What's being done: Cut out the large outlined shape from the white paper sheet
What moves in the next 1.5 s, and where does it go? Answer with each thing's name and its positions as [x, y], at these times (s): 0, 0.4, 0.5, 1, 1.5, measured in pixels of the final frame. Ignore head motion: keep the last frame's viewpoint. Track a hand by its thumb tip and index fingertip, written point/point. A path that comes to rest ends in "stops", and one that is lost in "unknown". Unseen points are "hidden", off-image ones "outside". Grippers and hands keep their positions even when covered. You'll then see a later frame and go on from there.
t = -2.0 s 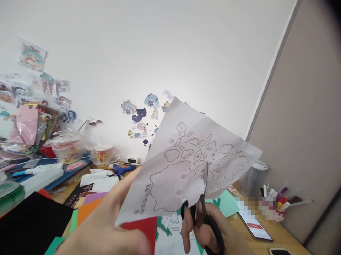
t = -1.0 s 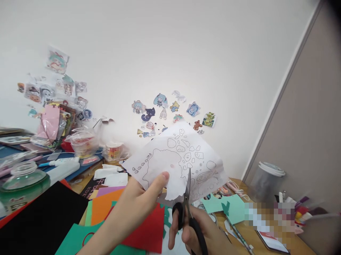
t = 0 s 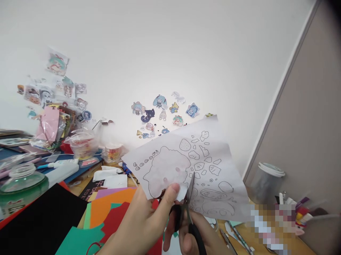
black-handled scissors: [186, 210] [187, 210] [187, 210] [189, 214] [190, 217]
left hand: [181, 184]/[176, 197] [177, 186]/[177, 194] [176, 187]/[179, 190] [176, 189]/[173, 203] [178, 193]/[179, 199]

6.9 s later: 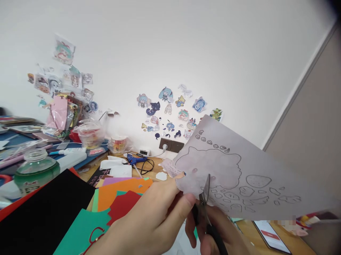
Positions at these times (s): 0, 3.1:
white paper sheet with outlined shapes: [237, 177] [234, 184]
black-handled scissors: [204, 210] [208, 224]
left hand: [196, 198]/[200, 214] [198, 208]/[202, 254]
right hand: [203, 248]/[188, 232] outside

